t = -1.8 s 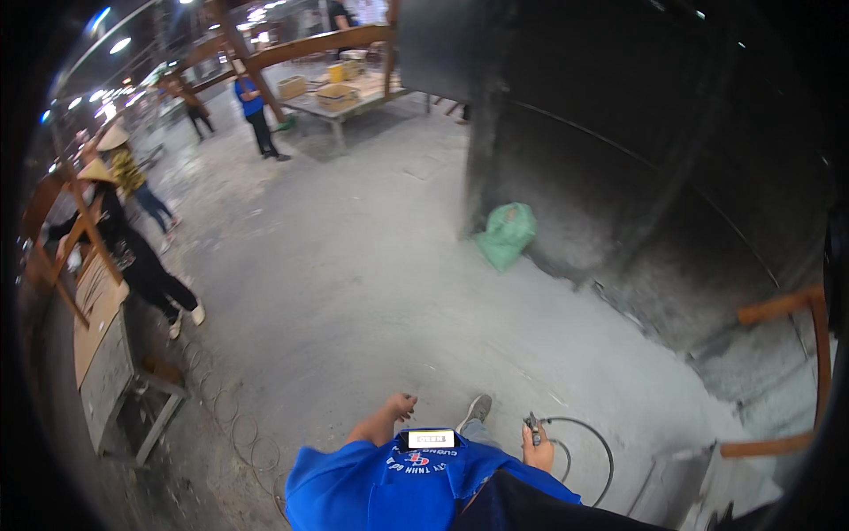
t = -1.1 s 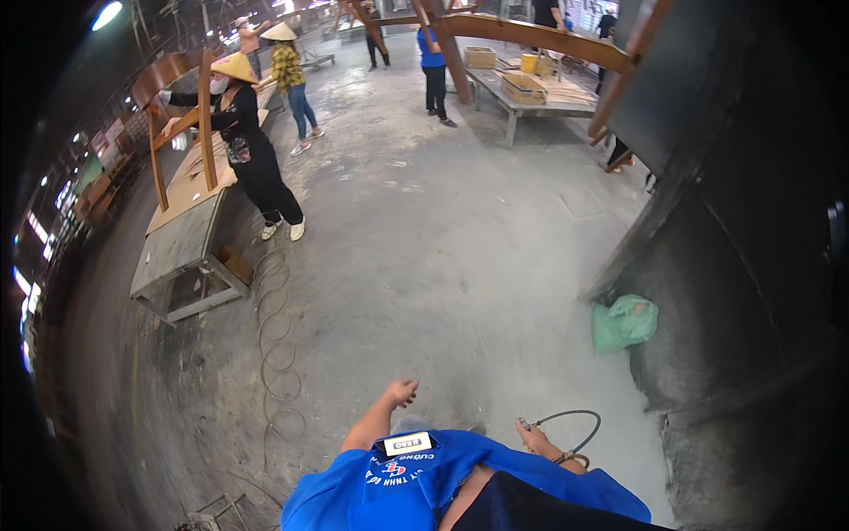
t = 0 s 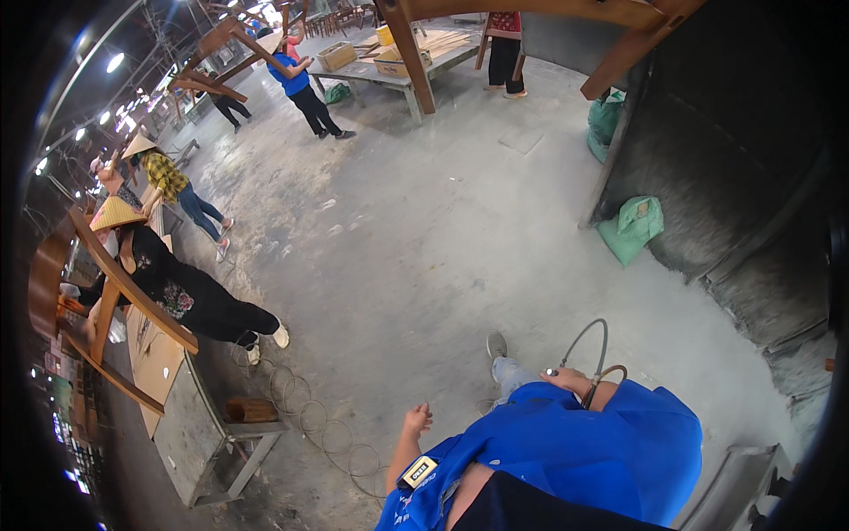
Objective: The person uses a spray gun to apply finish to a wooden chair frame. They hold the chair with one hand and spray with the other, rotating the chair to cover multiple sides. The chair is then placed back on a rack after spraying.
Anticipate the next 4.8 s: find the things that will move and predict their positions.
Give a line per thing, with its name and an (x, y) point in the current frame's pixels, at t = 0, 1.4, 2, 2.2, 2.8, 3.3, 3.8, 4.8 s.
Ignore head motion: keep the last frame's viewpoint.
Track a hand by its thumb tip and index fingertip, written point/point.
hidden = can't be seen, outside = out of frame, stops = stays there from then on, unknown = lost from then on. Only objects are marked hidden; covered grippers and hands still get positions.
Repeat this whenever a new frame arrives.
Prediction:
metal spray gun with hose: (553, 373) (507, 368) (525, 395) (531, 404) (548, 430) (521, 453) (604, 438) hidden
wooden chair frame: (531, 11) (533, 9) (675, 62) (710, 82) (771, 113) (770, 121) (781, 185) hidden
left hand: (427, 404)/(426, 406) (444, 71)/(456, 62) (546, 147)/(552, 150) (580, 204)/(593, 195) (712, 307)/(713, 299) (711, 213)/(706, 206) (736, 201)/(726, 198) (672, 201)/(652, 178)
right hand: (541, 375)/(555, 381) (499, 360)/(516, 377) (507, 391)/(519, 408) (518, 398)/(529, 413) (546, 419)/(547, 432) (534, 438)/(516, 454) (615, 426)/(598, 444) (655, 427)/(642, 440)

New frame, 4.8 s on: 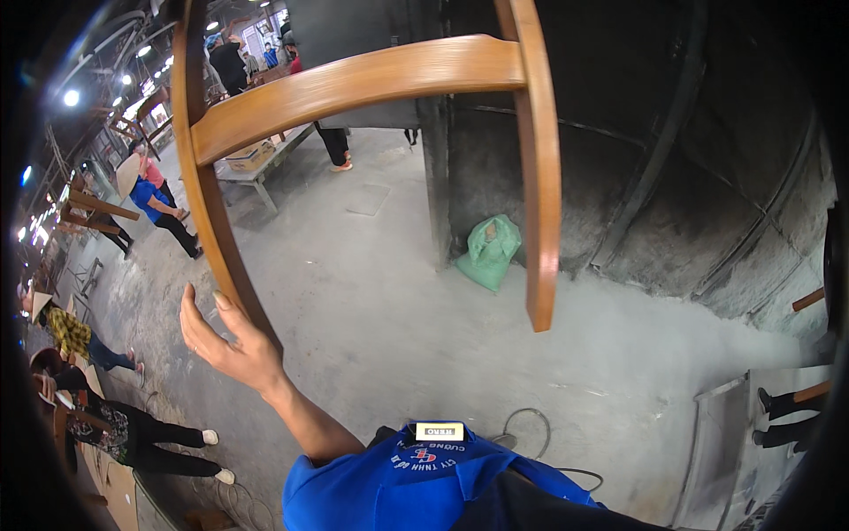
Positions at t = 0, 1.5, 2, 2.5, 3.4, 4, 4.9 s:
metal spray gun with hose: hidden outside outside (342, 509) outside hidden outside
wooden chair frame: (358, 82) (427, 80) (391, 81) (386, 76) (413, 45) (423, 49) (393, 63)
left hand: (223, 301)/(194, 295) (259, 311)/(297, 318) (264, 309)/(298, 322) (287, 288)/(314, 294) (291, 249)/(319, 253) (282, 282)/(319, 281) (272, 320)/(309, 315)
right hand: (541, 451)/(539, 464) outside outside/(587, 522) outside/(368, 455) outside unknown

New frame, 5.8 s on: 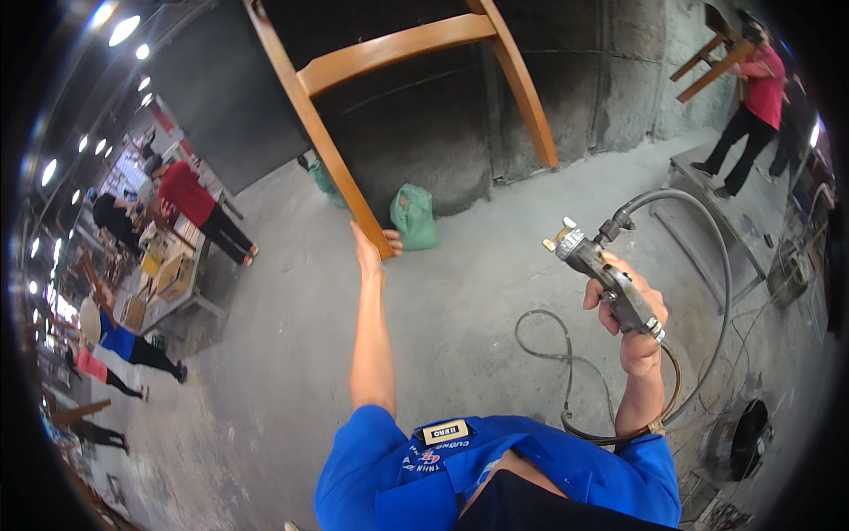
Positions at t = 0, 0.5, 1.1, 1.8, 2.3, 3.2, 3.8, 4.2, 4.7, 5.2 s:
metal spray gun with hose: (613, 281) (696, 286) (700, 269) (631, 92) (616, 73) (669, 186) (728, 235) (796, 258) (775, 243) (722, 210)
wooden chair frame: (395, 49) (684, 66) (623, 36) (509, 17) (560, 8) (537, 25) (693, 45) (693, 45) (693, 45) (558, 24)
left hand: (352, 222)/(379, 223) (513, 217)/(522, 209) (558, 203)/(552, 203) (542, 180)/(532, 179) (547, 169)/(534, 168) (551, 165)/(543, 171) (591, 280)/(574, 280) (602, 262)/(583, 259) (564, 157)/(554, 156) (446, 39)/(442, 33)
right hand: (657, 355)/(599, 253) (719, 329)/(689, 270) (717, 292)/(693, 262) (679, 118)/(617, 82) (656, 85)/(599, 64) (687, 191)/(663, 187) (758, 266)/(717, 222) (810, 315)/(797, 234) (801, 290)/(765, 220) (746, 228)/(713, 201)

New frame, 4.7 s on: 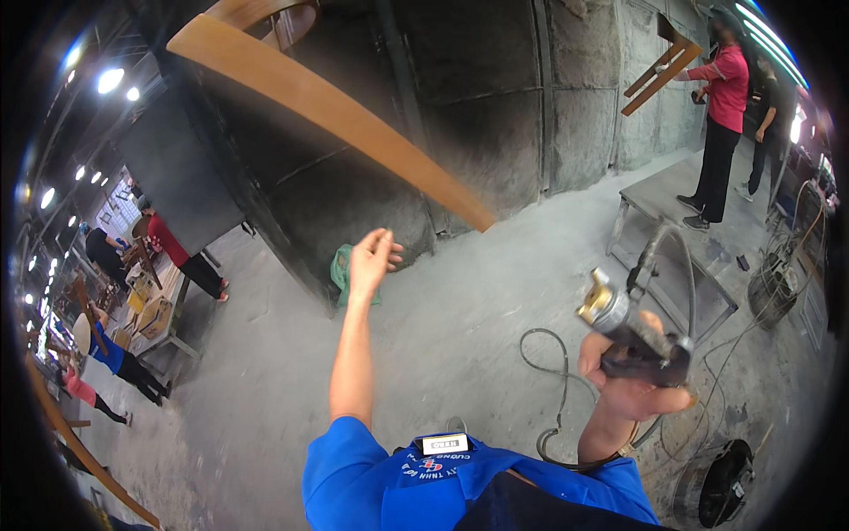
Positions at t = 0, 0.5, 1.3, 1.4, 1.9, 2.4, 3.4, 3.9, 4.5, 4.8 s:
metal spray gun with hose: (637, 339) (593, 271) (598, 191) (590, 186) (531, 172) (524, 175) (567, 192) (570, 224) (690, 221) (749, 276)
wooden chair frame: (312, 96) (316, 111) (482, 55) (490, 56) (444, 65) (444, 65) (415, 80) stops
left hand: (389, 234)/(390, 231) (276, 138)/(278, 131) (441, 49)/(440, 59) (462, 38)/(458, 50) (429, 55)/(423, 62) (430, 50)/(422, 70) (430, 56)/(415, 70) (451, 212)/(447, 203) (388, 428)/(382, 432) (449, 396)/(446, 402)
right hand: (696, 414)/(617, 299) (624, 298)/(588, 258) (611, 196)/(592, 191) (604, 191)/(581, 190) (543, 171)/(522, 179) (536, 173)/(520, 179) (583, 194)/(561, 195) (581, 229)/(567, 227) (711, 268)/(669, 224) (759, 345)/(736, 255)

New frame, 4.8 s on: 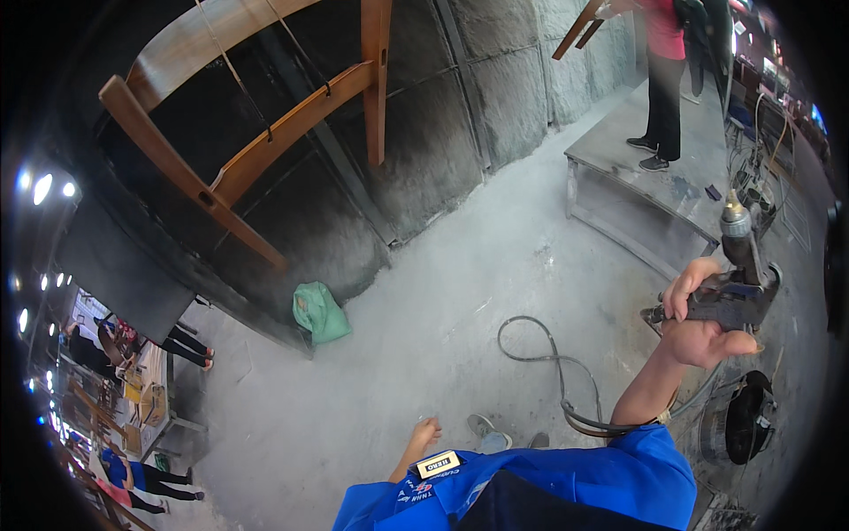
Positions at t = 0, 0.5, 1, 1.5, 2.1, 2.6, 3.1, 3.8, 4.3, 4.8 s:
metal spray gun with hose: (736, 276) (616, 374) (543, 389) (446, 389) (629, 304) (472, 292) (533, 294) (589, 320) (687, 301) (627, 240)
wooden chair frame: (289, 129) (289, 129) (289, 129) (289, 129) (289, 129) (289, 129) (307, 108) (525, 54) (577, 46) (482, 48)
left hand: (435, 418)/(436, 422) (438, 436)/(439, 436) (360, 477)/(364, 480) (415, 436)/(419, 439) (413, 409)/(413, 412) (324, 252)/(294, 249) (321, 202)/(301, 200) (393, 249)/(377, 258) (409, 242)/(391, 249) (385, 236)/(354, 231)
right hand: (752, 365)/(716, 248) (650, 436)/(594, 358) (562, 443)/(510, 395) (470, 424)/(447, 364) (662, 386)/(612, 263) (481, 308)/(475, 286) (549, 320)/(540, 277) (647, 339)/(581, 299) (713, 333)/(663, 311) (671, 271)/(615, 218)

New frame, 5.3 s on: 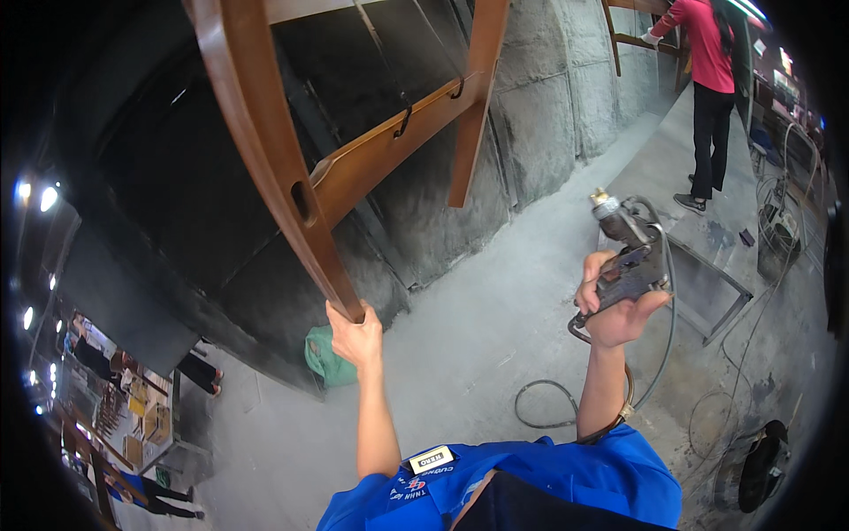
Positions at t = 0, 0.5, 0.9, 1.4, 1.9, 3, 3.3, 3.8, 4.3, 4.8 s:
metal spray gun with hose: (630, 255) (648, 263) (728, 286) (555, 316) (548, 238) (784, 287) (822, 313) (804, 346) (718, 394) (600, 459)
wooden chair frame: (391, 143) (447, 114) (539, 82) (476, 91) (413, 110) (471, 94) (492, 91) (501, 90) (483, 93) (483, 93)
left hand: (361, 302)/(329, 298) (422, 288)/(395, 279) (546, 297)/(539, 292) (543, 270)/(529, 272) (514, 285)/(498, 291) (520, 273)/(510, 273) (530, 269)/(519, 279) (539, 275)/(529, 284) (529, 415)/(517, 419) (502, 472)/(501, 474)
right hand: (676, 305)/(593, 271) (692, 317)/(640, 241) (744, 361)/(727, 254) (557, 352)/(551, 298) (565, 272)/(541, 217) (777, 386)/(787, 248) unknown

